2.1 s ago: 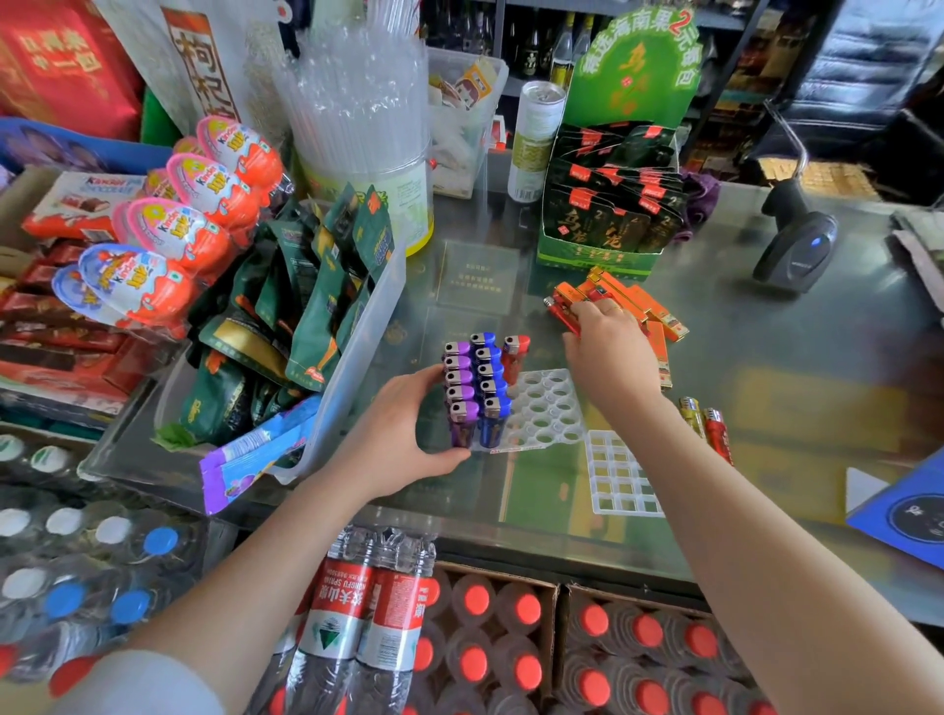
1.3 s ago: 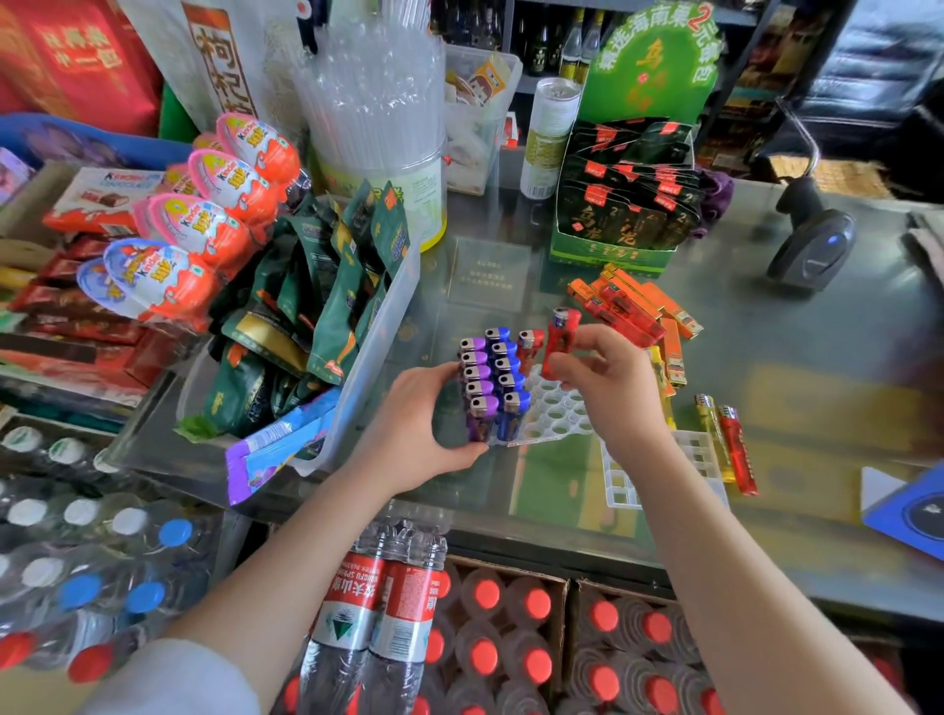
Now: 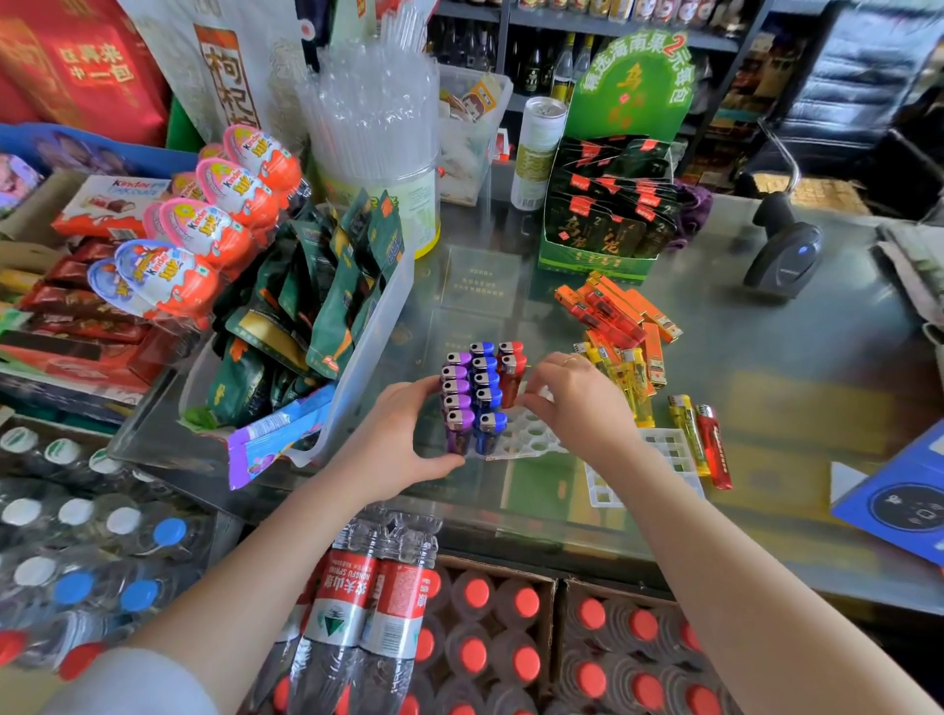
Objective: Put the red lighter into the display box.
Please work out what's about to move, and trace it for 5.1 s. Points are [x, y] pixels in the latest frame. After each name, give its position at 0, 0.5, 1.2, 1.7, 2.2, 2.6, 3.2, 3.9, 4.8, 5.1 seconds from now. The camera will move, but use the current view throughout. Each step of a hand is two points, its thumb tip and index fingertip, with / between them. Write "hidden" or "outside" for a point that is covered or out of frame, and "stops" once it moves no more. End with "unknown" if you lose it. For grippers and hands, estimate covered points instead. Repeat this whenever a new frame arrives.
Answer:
red lighter: [593, 317] [586, 320] [549, 389] [524, 392] [526, 389] stops
red lighter: hidden hidden [617, 312] [617, 312] [617, 312] [617, 312] [601, 295] [540, 409] [516, 420] [533, 413]
left hand: [466, 454]/[457, 381] [476, 447]/[471, 375] [477, 447]/[474, 378] [478, 446]/[471, 377] [480, 443]/[477, 390] [480, 443]/[475, 388] [489, 434]/[489, 382] [477, 458]/[472, 400] [467, 462]/[469, 403] [474, 457]/[477, 423]
right hand: [518, 390]/[531, 390] [594, 323]/[597, 310] [557, 393]/[553, 371] [530, 395]/[525, 374] [527, 393]/[528, 380] [611, 334]/[593, 324] [599, 318]/[597, 312] [529, 422]/[526, 412] [516, 425]/[519, 413] [613, 426]/[600, 412]

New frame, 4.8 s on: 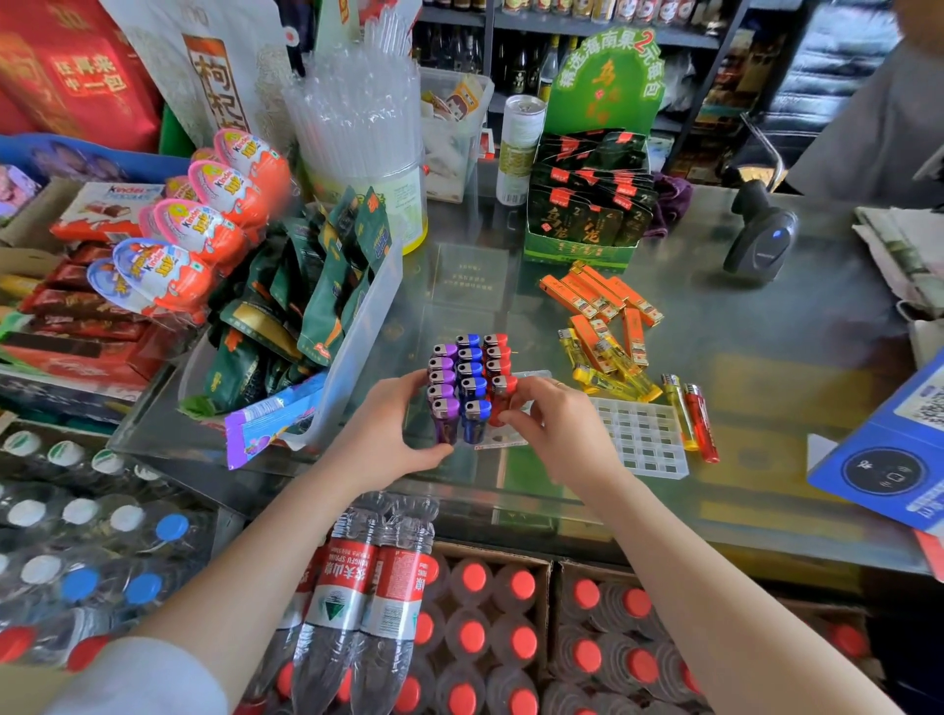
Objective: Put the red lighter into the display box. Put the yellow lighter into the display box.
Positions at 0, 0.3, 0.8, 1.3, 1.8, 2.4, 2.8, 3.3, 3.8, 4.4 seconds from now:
red lighter: [701, 423] [701, 423] [701, 409] [717, 386] [544, 396] [518, 418] stops
yellow lighter: hidden hidden hidden hidden hidden [605, 383] [605, 383] [585, 378] [550, 347] [543, 353]
left hand: [457, 443]/[457, 387] [463, 439]/[465, 407] [471, 441]/[474, 412] [471, 442]/[476, 409] [472, 442]/[469, 389] [471, 443]/[467, 383] [468, 442]/[465, 383] [470, 442]/[459, 373] [470, 441]/[454, 364] [471, 444]/[459, 363]
right hand: [502, 408]/[506, 397] [596, 405]/[583, 393] [708, 414]/[706, 398] [705, 396]/[700, 406] [536, 404]/[533, 397] [512, 426]/[521, 420] [551, 419]/[551, 401] [592, 378]/[593, 367] [548, 355]/[548, 333] [538, 361]/[538, 349]

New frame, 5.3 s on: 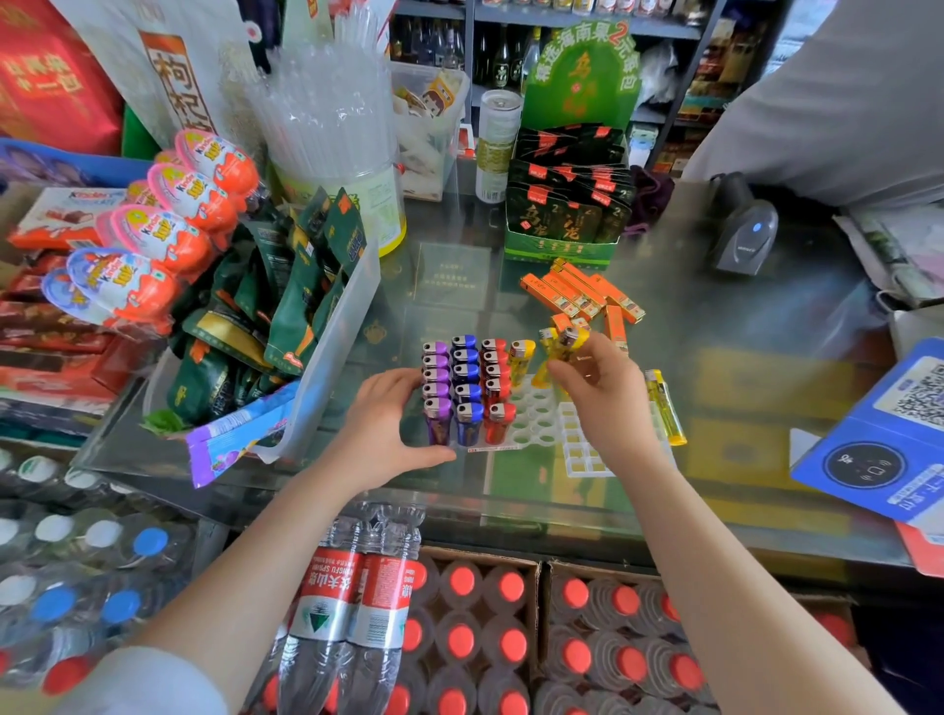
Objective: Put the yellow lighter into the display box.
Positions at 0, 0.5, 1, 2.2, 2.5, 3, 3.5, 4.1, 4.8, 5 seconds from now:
yellow lighter: [568, 348] [526, 365] [517, 376] [506, 371] stops
yellow lighter: hidden [550, 340] [550, 340] [551, 343] [541, 374] [514, 389] [468, 224] stops
yellow lighter: [665, 407] [665, 407] [665, 407] [665, 407] [665, 407] [665, 407] [665, 407] [647, 388] [519, 375] [512, 375]
left hand: [458, 450]/[434, 371] [450, 447]/[431, 368] [450, 443]/[432, 362] [443, 454]/[426, 361] [448, 451]/[429, 363] [450, 450]/[432, 367] [462, 439]/[444, 362] [479, 433]/[467, 360] [442, 434]/[420, 359] [445, 434]/[428, 362]
right hand: [551, 361]/[558, 365] [528, 376]/[543, 384] [528, 382]/[543, 389] [538, 350]/[549, 349] [528, 386]/[540, 387] [504, 400]/[516, 395] [523, 394]/[534, 372] [654, 389]/[655, 396] [512, 384]/[517, 366] [509, 382]/[509, 368]

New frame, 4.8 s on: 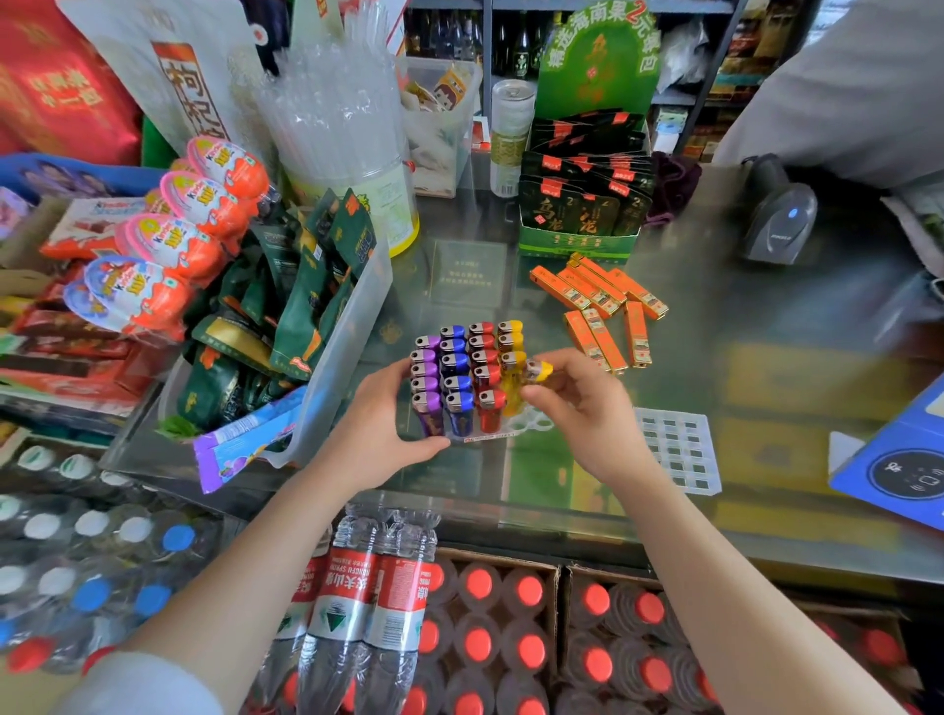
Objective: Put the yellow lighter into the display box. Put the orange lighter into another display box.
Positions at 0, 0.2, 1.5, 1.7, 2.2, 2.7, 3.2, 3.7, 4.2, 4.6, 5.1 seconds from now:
clear round-hole lighter tray: [501, 414] [501, 414] [466, 310] [464, 284] [467, 270] stops
clear square-grid lighter tray: [673, 451] [673, 451] [673, 451] [673, 451] [673, 451] [626, 440] [519, 436] [478, 413] [467, 402] stops
yellow lighter: [528, 379] [522, 378] [476, 251] stops
orange lighter: [586, 339] [586, 339] [586, 339] [586, 339] [586, 339] [586, 339] [586, 339] [570, 319] [505, 336] [504, 353] [443, 357]
left hand: [452, 437]/[430, 361] [455, 437]/[438, 364] [429, 356]/[429, 323] [432, 329]/[431, 304] [451, 394]/[454, 383] [520, 445]/[508, 399] [493, 494]/[469, 371] [464, 469]/[436, 380] [454, 468]/[443, 378] [461, 466]/[446, 376] [462, 466]/[447, 385]
right hand: [523, 387]/[527, 369] [520, 384]/[520, 371] [491, 334]/[502, 317] [492, 307]/[494, 286] [509, 315]/[506, 304] [600, 397]/[599, 389] [539, 351]/[535, 352] [575, 333]/[586, 329] [516, 349]/[513, 338] [517, 339]/[490, 330] [460, 376]/[456, 371]

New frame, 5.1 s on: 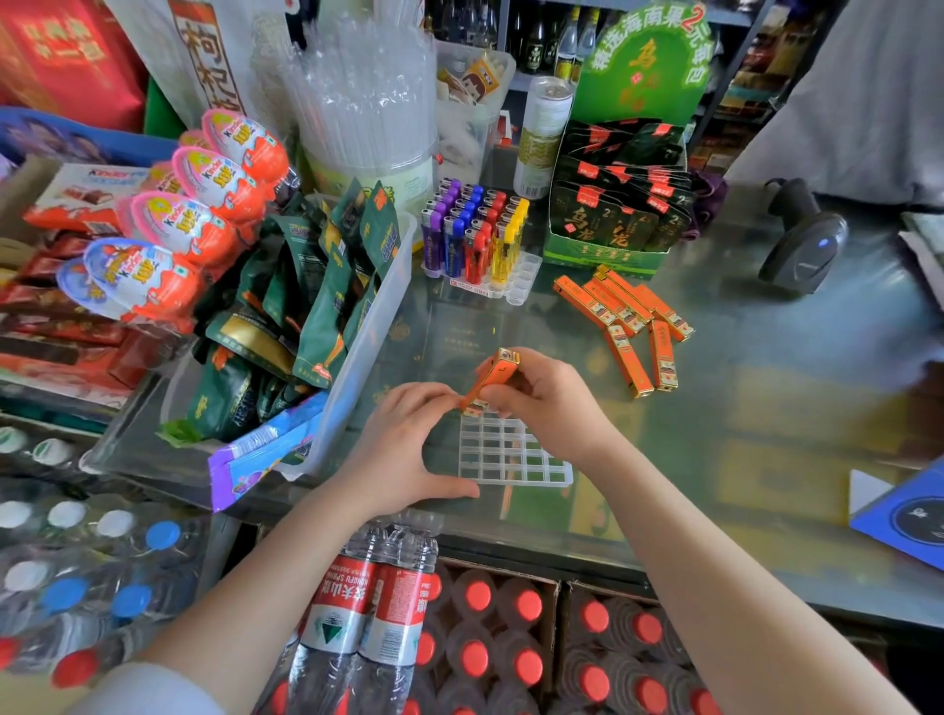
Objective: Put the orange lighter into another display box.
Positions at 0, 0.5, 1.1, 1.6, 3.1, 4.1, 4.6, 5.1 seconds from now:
clear square-grid lighter tray: [512, 448] [512, 448] [512, 448] [520, 459] [511, 441] [527, 424] [527, 424] [516, 446]
orange lighter: [628, 360] [628, 360] [618, 346] [555, 376] [492, 396] [481, 398] stops
orange lighter: [584, 301] [584, 301] [584, 301] [584, 301] [584, 301] [572, 291] [548, 327] [534, 399]
left hand: [485, 487]/[466, 396] [486, 483]/[467, 391] [507, 464]/[487, 375] [483, 506]/[468, 411] [491, 469]/[469, 394] [493, 461]/[476, 383] [493, 470]/[475, 387] [484, 487]/[467, 403]
right hand: [486, 390]/[481, 385] [467, 400]/[484, 395] [619, 360]/[634, 352] [579, 381]/[561, 344] [486, 400]/[497, 399] [597, 306]/[586, 282] [546, 333]/[546, 320] [524, 400]/[527, 377]

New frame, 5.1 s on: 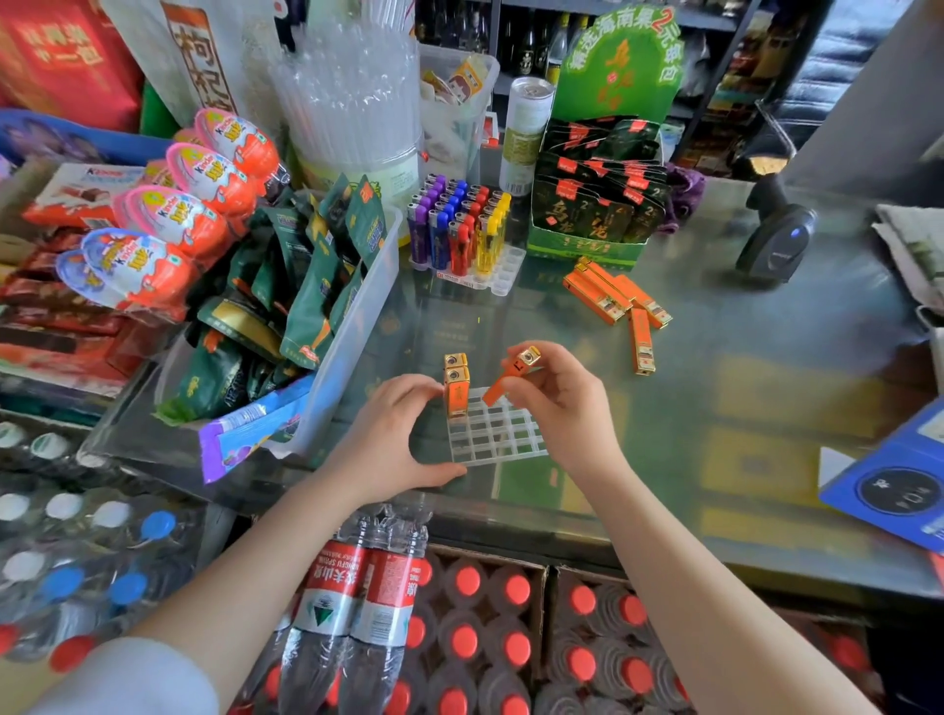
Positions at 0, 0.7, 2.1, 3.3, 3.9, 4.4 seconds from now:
clear square-grid lighter tray: [499, 427] [496, 427] [518, 370] [484, 432] [478, 422] [478, 422]
orange lighter: [510, 376] [486, 370] [483, 346] stops
orange lighter: [594, 298] [594, 298] [577, 286] [481, 391] [466, 395] [470, 386]
orange lighter: [603, 286] [603, 286] [586, 271] [529, 352] [529, 352] [520, 346]
left hand: [467, 465]/[452, 388] [469, 465]/[454, 388] [483, 418]/[463, 344] [456, 469]/[439, 384] [454, 469]/[438, 386] [458, 457]/[442, 370]
right hand: [504, 381]/[507, 358] [488, 376]/[479, 362] [608, 284]/[606, 278] [493, 392]/[490, 375] [468, 394]/[475, 376] [533, 352]/[541, 341]

